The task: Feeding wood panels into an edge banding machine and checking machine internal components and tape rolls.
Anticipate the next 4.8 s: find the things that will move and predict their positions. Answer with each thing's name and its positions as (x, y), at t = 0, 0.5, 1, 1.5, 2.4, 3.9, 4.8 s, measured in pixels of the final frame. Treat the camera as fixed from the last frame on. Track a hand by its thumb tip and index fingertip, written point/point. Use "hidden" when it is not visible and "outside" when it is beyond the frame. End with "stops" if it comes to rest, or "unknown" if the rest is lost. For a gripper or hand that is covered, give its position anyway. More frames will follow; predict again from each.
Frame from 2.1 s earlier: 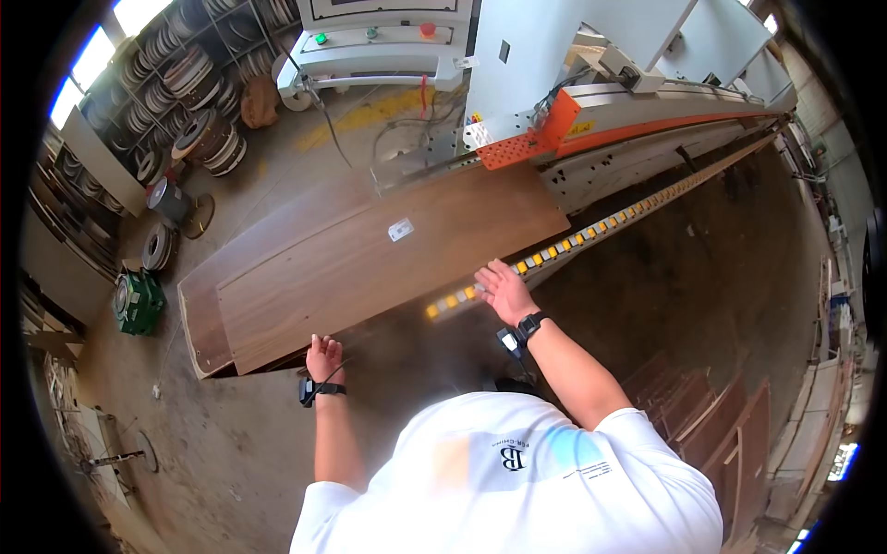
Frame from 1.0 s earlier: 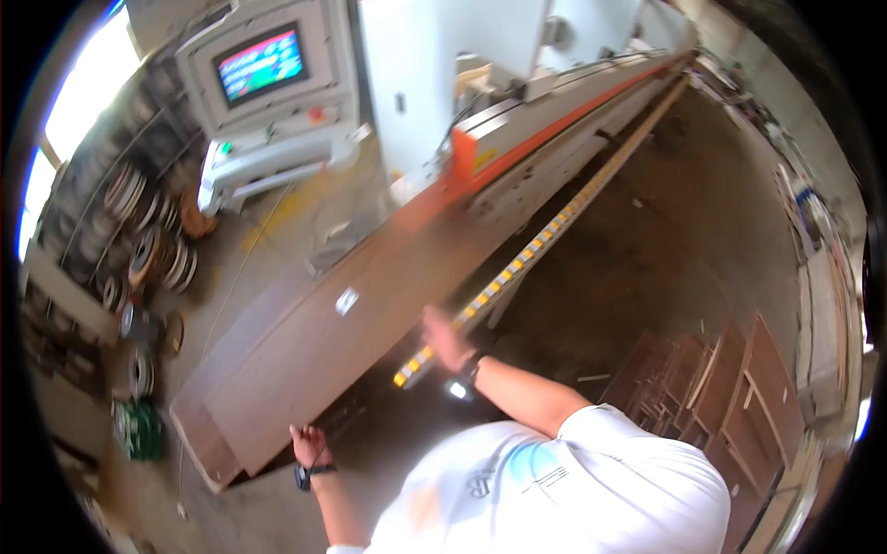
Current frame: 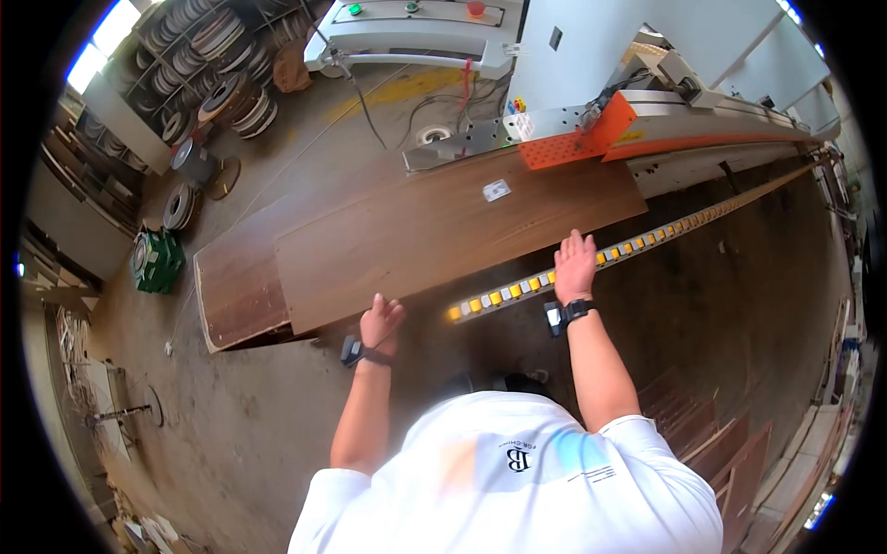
long brown wood panel with white label: (464, 229) (501, 227) (542, 213) (791, 226) stops
left hand: (376, 291)/(385, 299) (378, 304)/(372, 286) (425, 282)/(421, 264) (501, 312)/(506, 291) (514, 298)/(510, 276) (513, 297)/(494, 274) (510, 293)/(491, 276)
right hand: (593, 234)/(574, 227) (594, 282)/(577, 270) (589, 352)/(582, 348) (579, 377)/(578, 373) (601, 433)/(598, 436) (661, 511)/(667, 525) (662, 512)/(666, 524)

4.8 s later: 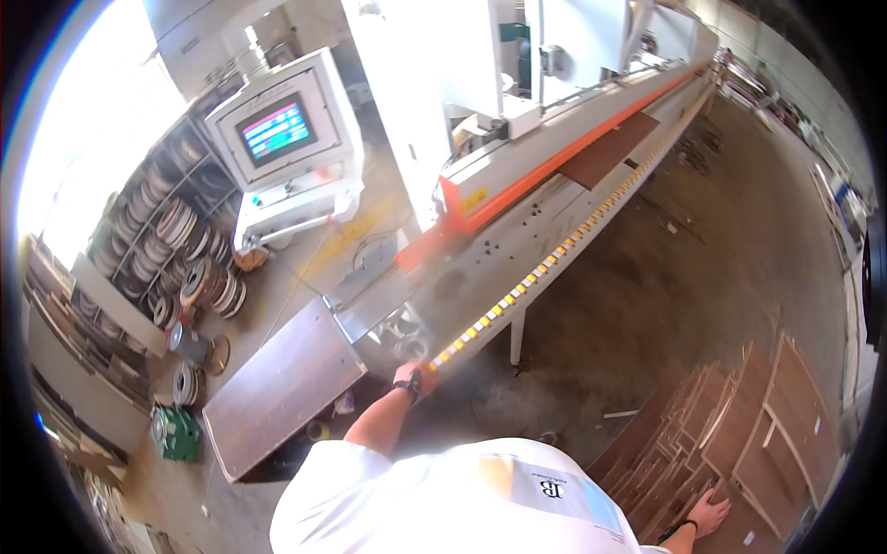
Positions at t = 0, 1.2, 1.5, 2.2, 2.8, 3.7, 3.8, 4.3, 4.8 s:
left hand: (443, 371)/(426, 364) (778, 250)/(814, 278) (737, 197)/(746, 227) (686, 188)/(686, 187) (654, 140)/(653, 133) (613, 85)/(604, 83) (613, 84)/(604, 84) (612, 95)/(601, 100) (616, 95)/(606, 103)
right hand: (716, 491)/(729, 498) (649, 433)/(644, 437) (643, 428)/(639, 431) (685, 329)/(684, 332) (708, 204)/(706, 208) (650, 77)/(648, 73) stops

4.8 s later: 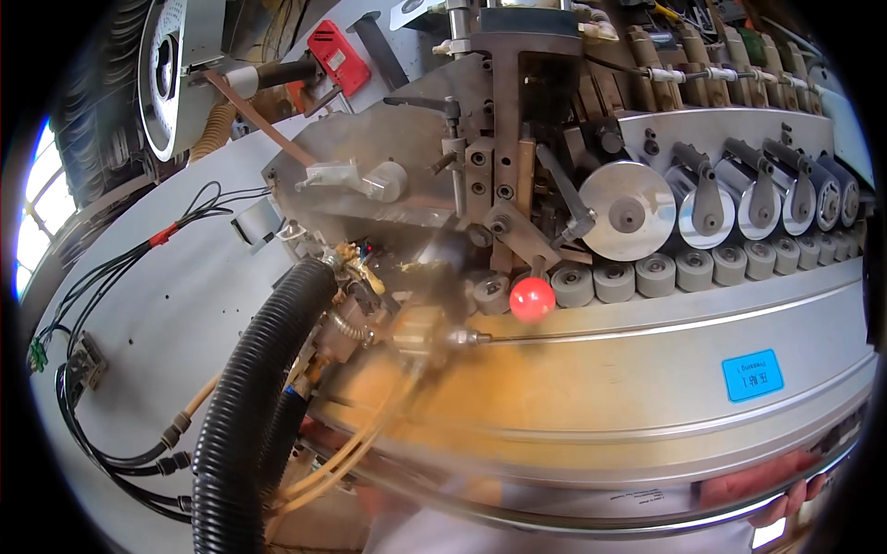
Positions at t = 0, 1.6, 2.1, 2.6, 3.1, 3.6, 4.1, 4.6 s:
left hand: (295, 415)/(285, 388) (377, 427)/(370, 416) (443, 462)/(456, 460) (450, 475)/(463, 474) (409, 466)/(421, 468) (380, 453)/(383, 452) (375, 462)/(376, 457) (383, 463)/(387, 459)
right hand: (750, 483)/(787, 503) (754, 478)/(785, 495) (509, 466)/(537, 466) (414, 467)/(429, 470) (350, 431)/(352, 428) (322, 413)/(318, 408) (307, 405)/(303, 401) (301, 404)/(299, 400)

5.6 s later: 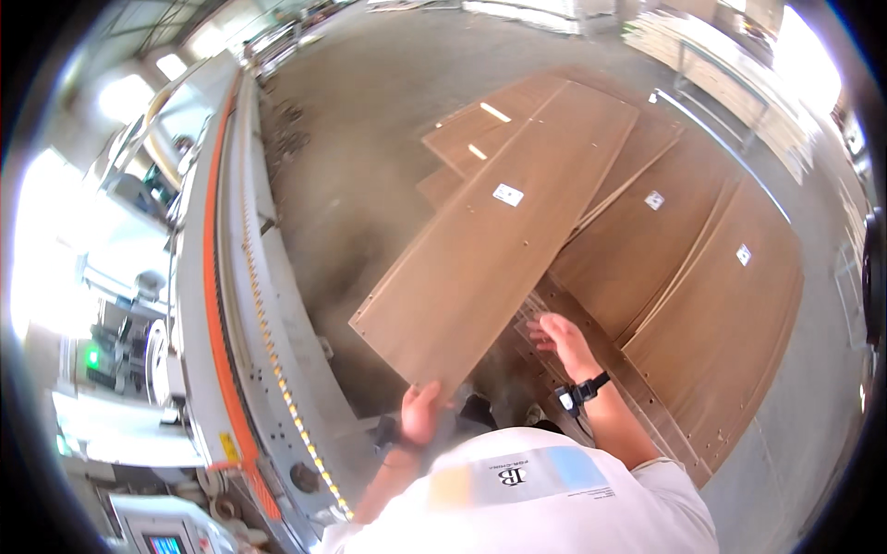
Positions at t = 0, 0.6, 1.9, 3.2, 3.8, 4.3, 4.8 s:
narrow brown wood panel with drilled holes: (499, 229) (392, 437) outside (320, 533) (269, 462) stops
left hand: (435, 382)/(440, 374) (372, 549)/(369, 535) outside outside outside (396, 533)/(392, 529) (382, 521)/(380, 519)
right hand: (545, 316)/(536, 316) (504, 332)/(488, 330) (351, 528)/(365, 527) (312, 456)/(325, 459) (466, 455)/(473, 458) (547, 462)/(548, 462) (628, 414)/(627, 418)

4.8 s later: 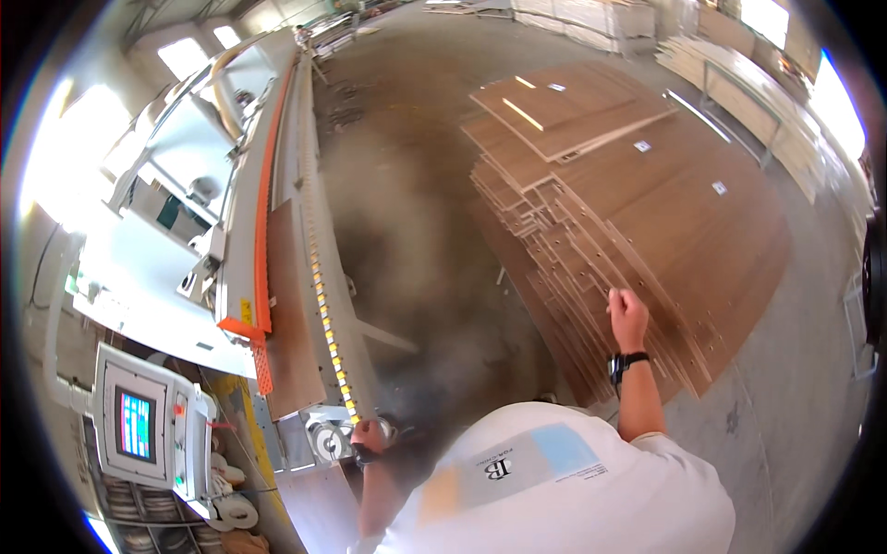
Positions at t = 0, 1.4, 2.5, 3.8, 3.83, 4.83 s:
left hand: (373, 417)/(371, 418) (353, 417)/(359, 420) (356, 417)/(360, 419) (360, 417)/(362, 419) stops
right hand: (614, 287)/(614, 297) (652, 262)/(657, 267) (650, 259)/(655, 269) (674, 289)/(662, 294) (675, 295)/(663, 300) (693, 312)/(685, 310)

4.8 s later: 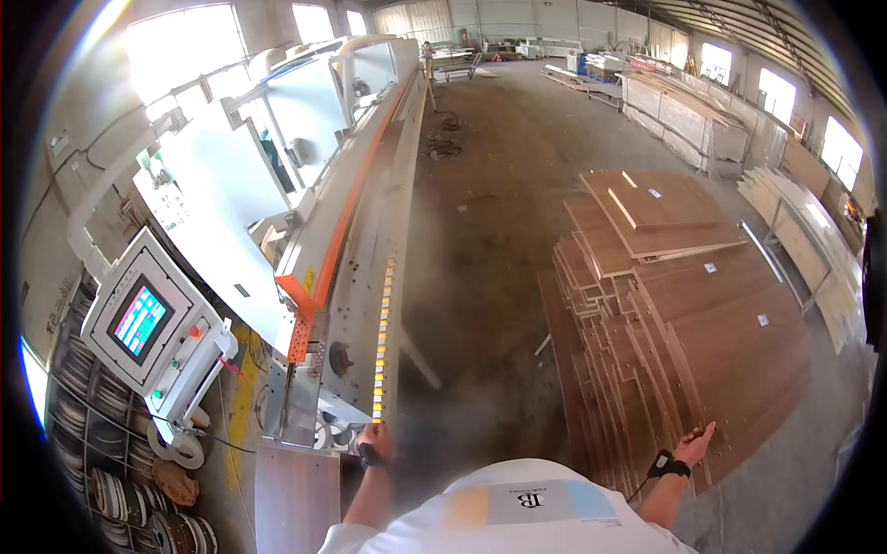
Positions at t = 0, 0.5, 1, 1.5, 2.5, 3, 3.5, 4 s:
wide brown wood panel with white label: (741, 357) (723, 362) (719, 372) (675, 375) (369, 454) (326, 482) (315, 452) (323, 407)
left hand: (381, 421)/(380, 424) (490, 412)/(491, 415) (613, 420)/(614, 419) (516, 408)/(523, 408) outside outside outside (364, 539)/(373, 539)
right hand: (713, 421)/(706, 419) (650, 425)/(640, 421) (638, 438)/(627, 438) (697, 432)/(691, 426) (454, 419)/(450, 417) (395, 448)/(411, 453) (375, 424)/(388, 432) (376, 383)/(389, 392)

